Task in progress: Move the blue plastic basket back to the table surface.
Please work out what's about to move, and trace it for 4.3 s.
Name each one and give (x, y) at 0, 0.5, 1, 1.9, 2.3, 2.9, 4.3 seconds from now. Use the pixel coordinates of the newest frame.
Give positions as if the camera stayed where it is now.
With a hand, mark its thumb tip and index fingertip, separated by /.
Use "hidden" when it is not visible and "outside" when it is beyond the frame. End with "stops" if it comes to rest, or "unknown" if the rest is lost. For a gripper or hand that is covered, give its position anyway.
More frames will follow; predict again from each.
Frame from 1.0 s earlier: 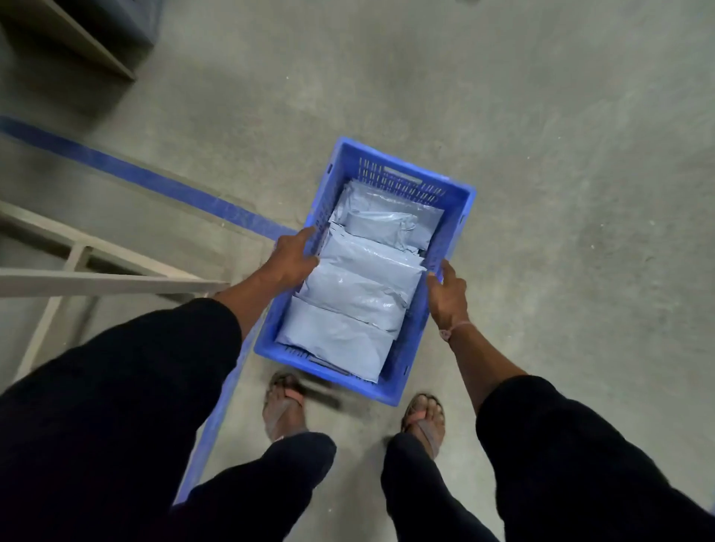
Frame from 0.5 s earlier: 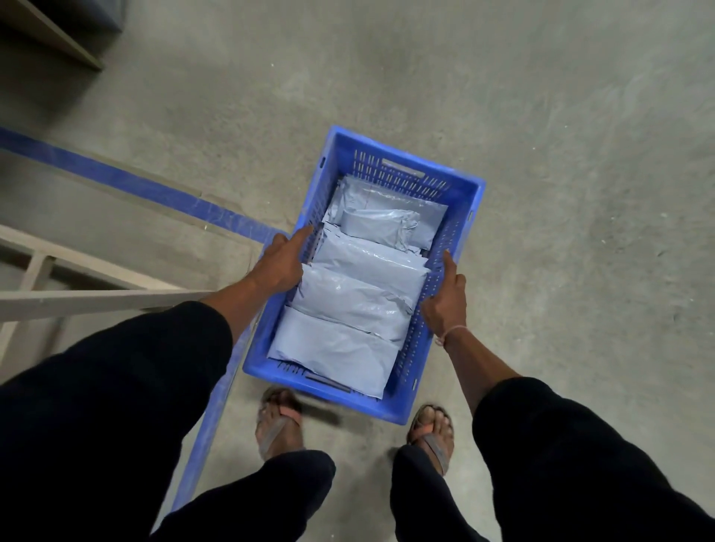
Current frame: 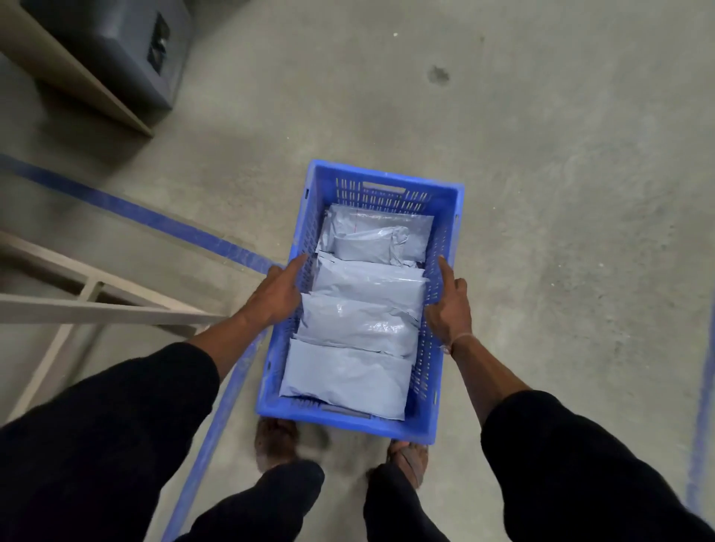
blue plastic basket with grey packages: (362, 302) (416, 238) hidden hidden hidden hidden hidden
left hand: (289, 288)/(301, 254) (223, 207)/(236, 119) unknown
right hand: (437, 308)/(441, 259) (631, 199)/(623, 87) unknown

